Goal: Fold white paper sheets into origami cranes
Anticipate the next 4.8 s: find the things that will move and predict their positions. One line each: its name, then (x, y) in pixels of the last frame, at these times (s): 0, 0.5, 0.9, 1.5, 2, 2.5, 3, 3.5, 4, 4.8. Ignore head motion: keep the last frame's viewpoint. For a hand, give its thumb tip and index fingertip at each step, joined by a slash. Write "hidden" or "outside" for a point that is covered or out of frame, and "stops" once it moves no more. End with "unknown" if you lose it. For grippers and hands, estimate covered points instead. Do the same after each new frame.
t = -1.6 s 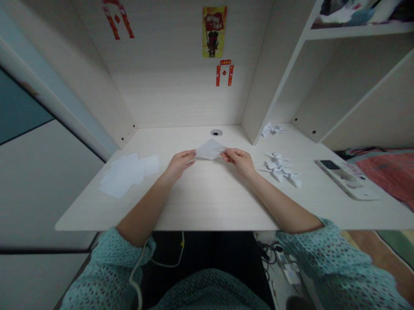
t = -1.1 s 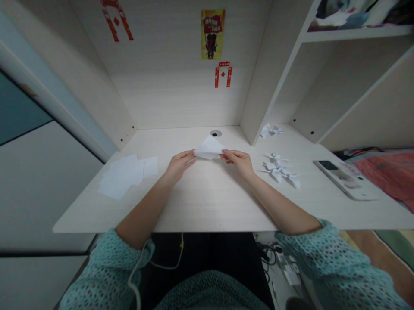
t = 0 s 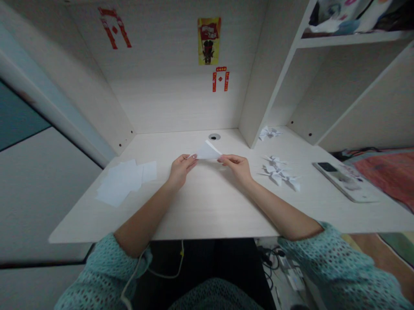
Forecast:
white square paper sheet: (208, 152) (207, 153) (204, 160) (204, 159) (205, 160) (208, 166) (208, 169) (208, 168) (211, 166) (208, 165)
left hand: (195, 156)/(192, 158) (197, 157)/(193, 157) (202, 159)/(201, 156) (200, 157)/(198, 156) (201, 158)/(199, 158) (208, 163)/(207, 161) (210, 166)/(209, 169) (206, 162)/(205, 168) (208, 163)/(209, 170) (204, 161)/(205, 168)
right hand: (221, 159)/(219, 158) (222, 157)/(222, 160) (219, 162)/(219, 163) (218, 162)/(217, 156) (216, 163)/(214, 156) (214, 166)/(212, 157) (213, 167)/(210, 160) (216, 163)/(223, 148) (210, 167)/(209, 169) (212, 166)/(215, 173)

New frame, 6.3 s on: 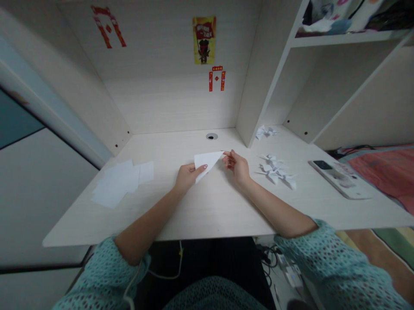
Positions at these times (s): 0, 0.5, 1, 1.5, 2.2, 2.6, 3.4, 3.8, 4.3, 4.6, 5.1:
white square paper sheet: (206, 163) (206, 166) (203, 173) (194, 167) (192, 165) (192, 166) (189, 164) (197, 167) (197, 167) (196, 165) (209, 155)
left hand: (208, 167)/(207, 168) (212, 171)/(211, 169) (207, 165)/(205, 171) (194, 156)/(195, 160) (192, 156)/(193, 159) (191, 155)/(192, 157) (186, 153)/(186, 153) (195, 158)/(197, 158) (195, 157)/(198, 157) (190, 154)/(197, 156) (208, 166)/(208, 161)
right hand: (231, 149)/(223, 155) (213, 162)/(214, 169) (206, 169)/(208, 175) (202, 176)/(202, 180) (203, 173)/(211, 183) (204, 173)/(209, 182) (208, 171)/(207, 162) (205, 178)/(203, 163) (206, 177)/(202, 164) (207, 172)/(203, 164) (223, 156)/(220, 165)

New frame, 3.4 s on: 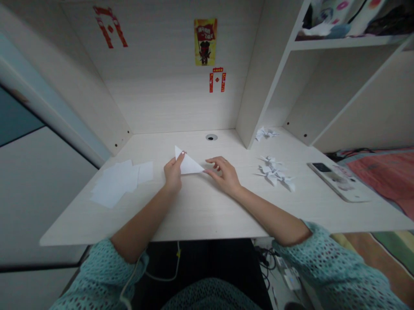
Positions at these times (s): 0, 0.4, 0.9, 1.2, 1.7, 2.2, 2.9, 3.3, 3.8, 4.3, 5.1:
white square paper sheet: (188, 164) (196, 168) (195, 168) (194, 166) (208, 156) (209, 160) (203, 160) (201, 158) (204, 159) (201, 162) (202, 165)
left hand: (184, 154)/(185, 154) (193, 158)/(196, 158) (194, 158)/(197, 158) (189, 154)/(196, 157) (207, 167)/(206, 162) (200, 163)/(201, 165) (187, 167)/(191, 166) (186, 166)/(189, 162) (191, 162)/(201, 169) (198, 162)/(197, 156) (198, 163)/(197, 156)
right hand: (206, 172)/(206, 163) (204, 179)/(202, 164) (204, 178)/(201, 165) (206, 172)/(202, 165) (222, 157)/(219, 166) (219, 157)/(217, 157) (217, 161)/(210, 153) (212, 171)/(209, 160) (216, 158)/(213, 162) (210, 164)/(209, 163) (209, 165)/(207, 158)

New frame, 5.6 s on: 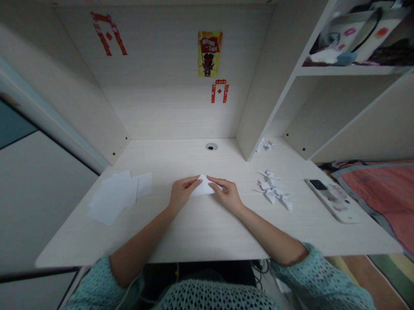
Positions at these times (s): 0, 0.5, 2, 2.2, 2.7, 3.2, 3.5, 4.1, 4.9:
white square paper sheet: (204, 187) (202, 192) (203, 182) (203, 184) (207, 177) (205, 178) (205, 178) (205, 178) (200, 173)
left hand: (201, 182)/(200, 176) (202, 186)/(203, 186) (197, 179)/(192, 187) (197, 179)/(192, 187) (209, 187)/(209, 188) (208, 187)/(208, 191) (207, 188)/(207, 192) (206, 187)/(205, 190) (199, 181)/(199, 184)
right hand: (211, 185)/(207, 178) (210, 188)/(205, 182) (206, 187)/(210, 193) (206, 187)/(210, 193) (211, 182)/(213, 190) (213, 180)/(215, 190) (219, 174)/(222, 183) (218, 175)/(223, 182) (239, 163)/(233, 170)

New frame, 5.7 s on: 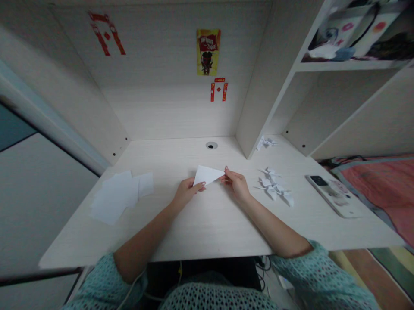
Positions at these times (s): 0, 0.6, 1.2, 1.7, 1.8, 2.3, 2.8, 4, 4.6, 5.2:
white square paper sheet: (207, 175) (205, 173) (208, 186) (203, 186) (203, 186) (178, 170) (198, 182) (198, 184) (200, 180) (202, 182)
right hand: (227, 167)/(222, 177) (212, 181)/(209, 182) (212, 184)/(211, 187) (207, 184)/(206, 189) (207, 186)/(206, 189) (210, 186)/(208, 190) (209, 184)/(207, 189) (210, 186)/(207, 189) (213, 182)/(211, 189) (208, 192)/(208, 177)

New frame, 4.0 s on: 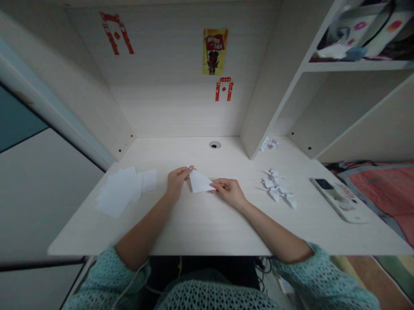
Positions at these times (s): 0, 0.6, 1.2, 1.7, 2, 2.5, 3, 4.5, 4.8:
white square paper sheet: (200, 182) (202, 178) (204, 180) (208, 177) (208, 181) (210, 180) (207, 175) stops
left hand: (195, 170)/(196, 171) (188, 166)/(192, 166) (194, 169)/(200, 167) (198, 171)/(203, 170) (207, 182)/(208, 180) (207, 184)/(206, 189) (203, 177)/(205, 176) (207, 178)/(197, 165) (207, 178)/(205, 174)
right hand: (211, 185)/(209, 187) (215, 181)/(212, 187) (209, 190)/(210, 175) (218, 179)/(216, 182) (216, 180)/(217, 184) (217, 178)/(216, 184) (222, 175)/(221, 163) (216, 178)/(219, 176) (218, 177)/(224, 173)

